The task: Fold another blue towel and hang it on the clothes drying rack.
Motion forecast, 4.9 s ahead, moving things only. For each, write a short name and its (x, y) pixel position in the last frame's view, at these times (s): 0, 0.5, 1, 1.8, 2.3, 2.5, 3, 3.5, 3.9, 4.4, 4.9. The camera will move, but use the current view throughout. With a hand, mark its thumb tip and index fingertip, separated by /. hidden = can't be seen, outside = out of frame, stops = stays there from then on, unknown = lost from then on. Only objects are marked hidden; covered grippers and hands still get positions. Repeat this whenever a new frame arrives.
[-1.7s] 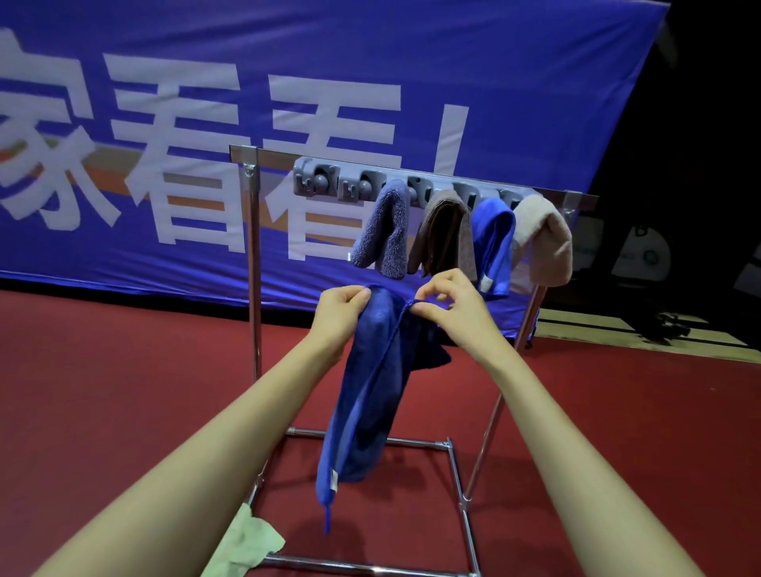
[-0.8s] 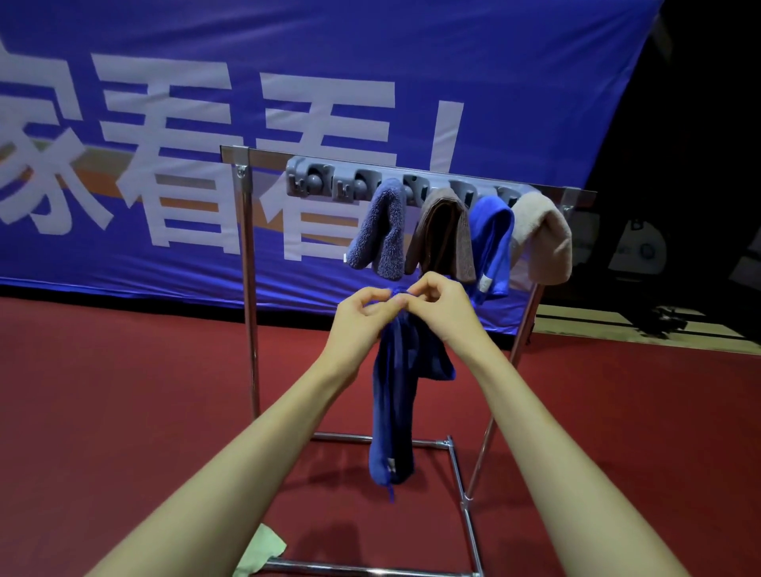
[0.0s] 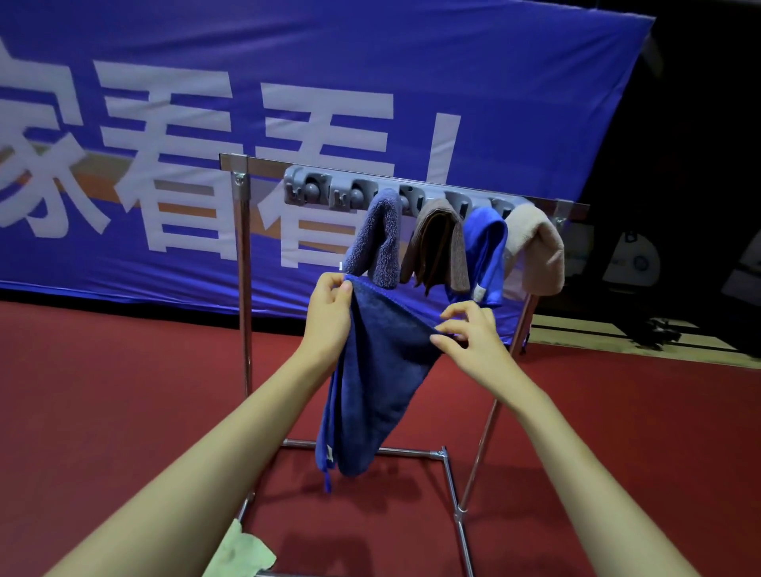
blue towel with hanging loop: (375, 369) (373, 392) (379, 383) (398, 395) (405, 378) (415, 357) (410, 358) (412, 358) (406, 353) (430, 356) (435, 362)
left hand: (344, 280)/(354, 280) (330, 294)/(336, 295) (315, 314)/(322, 315) (334, 299)/(338, 299) (337, 287)/(342, 290) (343, 270)/(348, 274) (337, 269)/(362, 271) (354, 284)/(369, 268) (348, 283)/(364, 266) (385, 295)/(395, 254) (417, 295)/(424, 261)
right hand: (432, 337)/(432, 337) (443, 338)/(441, 335) (433, 324)/(435, 318) (460, 327)/(446, 309) (462, 323)/(456, 290) (471, 308)/(464, 269) (472, 295)/(458, 264) (469, 298)/(462, 266) (464, 290)/(457, 259) (490, 296)/(476, 261) (457, 302)/(443, 271)

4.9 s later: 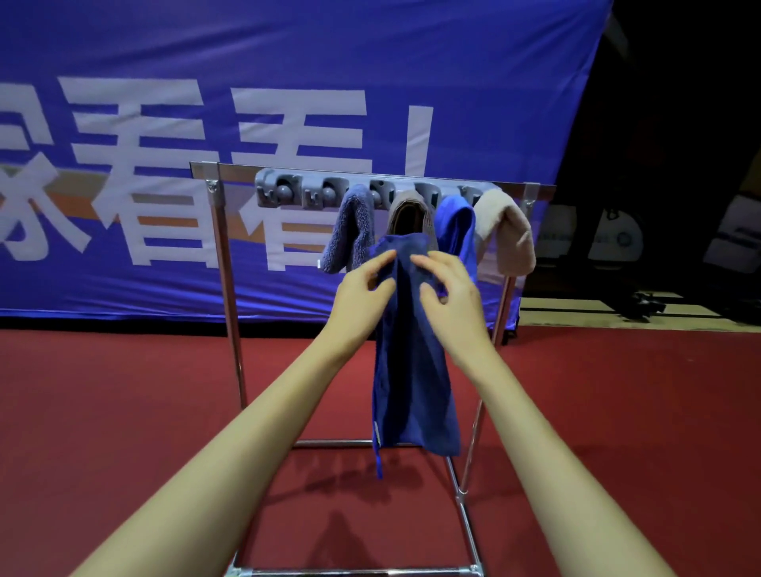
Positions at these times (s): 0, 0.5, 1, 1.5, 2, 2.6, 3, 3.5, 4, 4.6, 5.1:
blue towel with hanging loop: (411, 347) (383, 364) (366, 366) (382, 363) (382, 372) (401, 373) (401, 375) (405, 358) (400, 358) (397, 354) (391, 324)
left hand: (390, 284)/(394, 251) (405, 276)/(405, 262) (375, 275)/(379, 291) (361, 268)/(372, 287) (370, 278)/(377, 286) (392, 289)/(399, 287) (371, 275)/(381, 289) (386, 279)/(407, 271) (393, 280)/(382, 234) (389, 300)/(402, 271) (347, 261)/(366, 243)
right hand: (428, 288)/(412, 260) (423, 303)/(412, 283) (393, 304)/(400, 281) (407, 286)/(416, 275) (415, 290)/(422, 284) (423, 282)/(428, 277) (422, 280)/(426, 273) (442, 270)/(422, 275) (423, 288)/(443, 255) (418, 293)/(407, 251) (392, 270)/(402, 243)

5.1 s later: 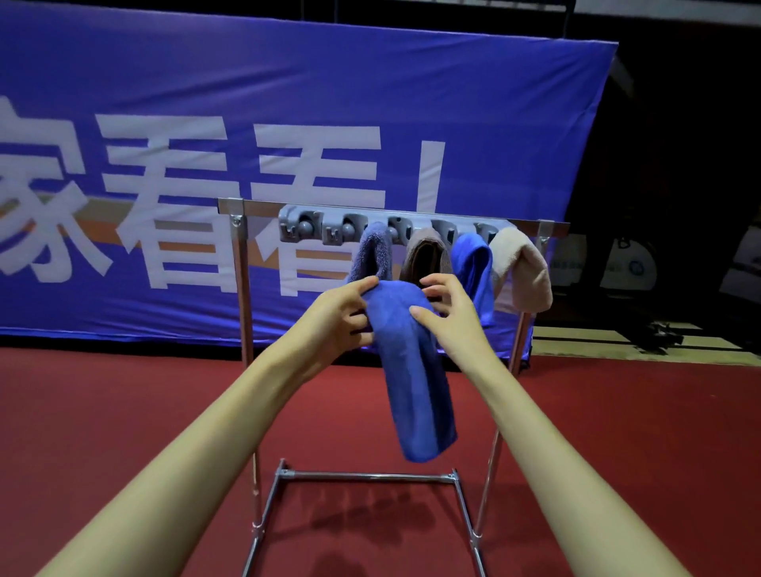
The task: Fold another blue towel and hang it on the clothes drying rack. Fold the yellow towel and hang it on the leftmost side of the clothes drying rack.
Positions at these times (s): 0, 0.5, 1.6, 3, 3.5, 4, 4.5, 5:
blue towel with hanging loop: (410, 363) (330, 329) (325, 231) (323, 269) stops
left hand: (370, 302)/(388, 283) (304, 283)/(320, 246) (314, 207)/(304, 194) (314, 272)/(308, 230) (288, 410)/(294, 399) outside outside (263, 576)/(273, 570)
right hand: (412, 309)/(422, 283) (332, 278)/(333, 255) (336, 223)/(334, 211) (339, 281)/(338, 250) (300, 419)/(298, 406) outside outside outside

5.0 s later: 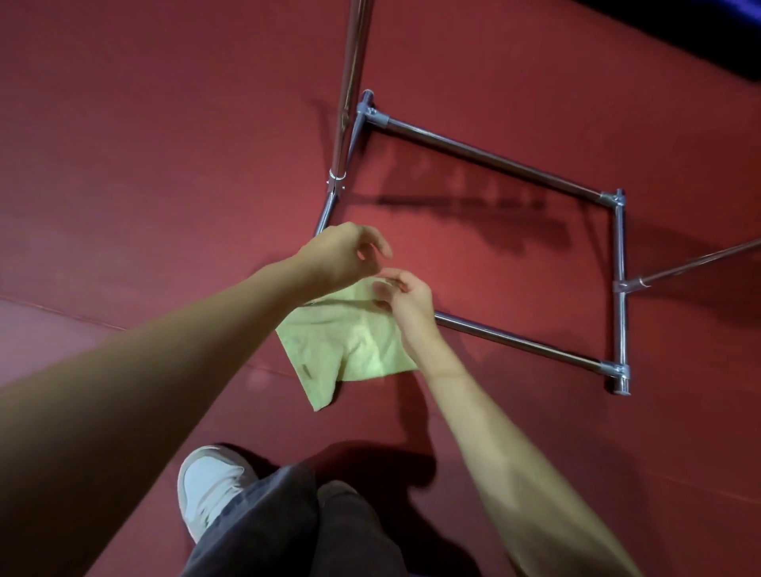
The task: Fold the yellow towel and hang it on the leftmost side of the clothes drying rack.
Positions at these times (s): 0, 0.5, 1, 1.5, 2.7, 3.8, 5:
pale yellow towel: (345, 339) outside hidden hidden hidden hidden hidden
left hand: (375, 261)/(390, 256) (657, 125)/(643, 125) unknown
right hand: (375, 290)/(375, 276) (736, 66)/outside unknown

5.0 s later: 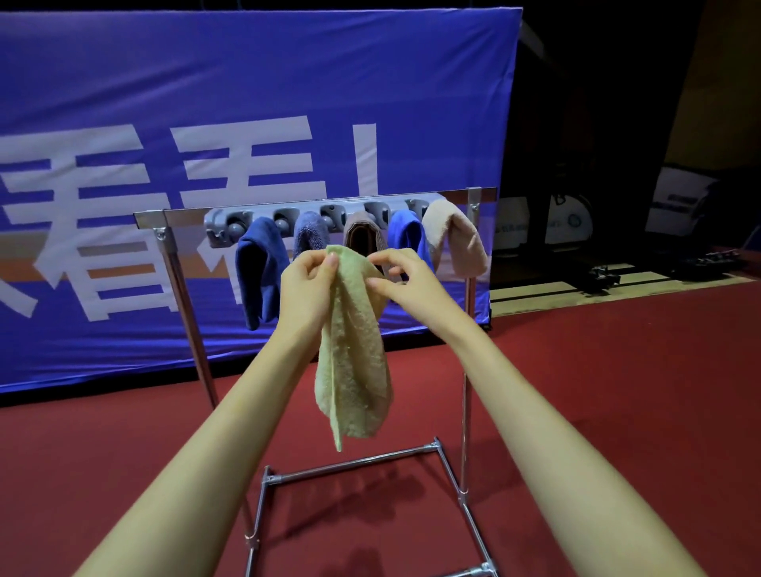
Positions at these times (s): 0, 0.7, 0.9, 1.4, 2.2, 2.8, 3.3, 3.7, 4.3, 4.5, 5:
pale yellow towel: (352, 347) (342, 343) (344, 346) (370, 333) (371, 326) (363, 342) (357, 345) (348, 345) (374, 354) (377, 347) (359, 331)
left hand: (332, 253)/(340, 255) (303, 255)/(313, 256) (301, 261)/(312, 261) (307, 267)/(315, 263) (331, 295)/(338, 251) (362, 269)/(365, 240) (338, 263)/(360, 246) (334, 261)/(350, 256) (358, 269)/(361, 265) (350, 260)/(359, 263) (303, 249)/(297, 249)
right hand: (367, 283)/(362, 266) (391, 304)/(390, 304) (397, 294)/(400, 292) (419, 259)/(399, 263) (408, 274)/(391, 246) (373, 280)/(352, 236) (376, 269)/(366, 238) (366, 263)/(373, 257) (373, 247)/(389, 250) (370, 244)/(385, 242) (368, 320)/(375, 298)

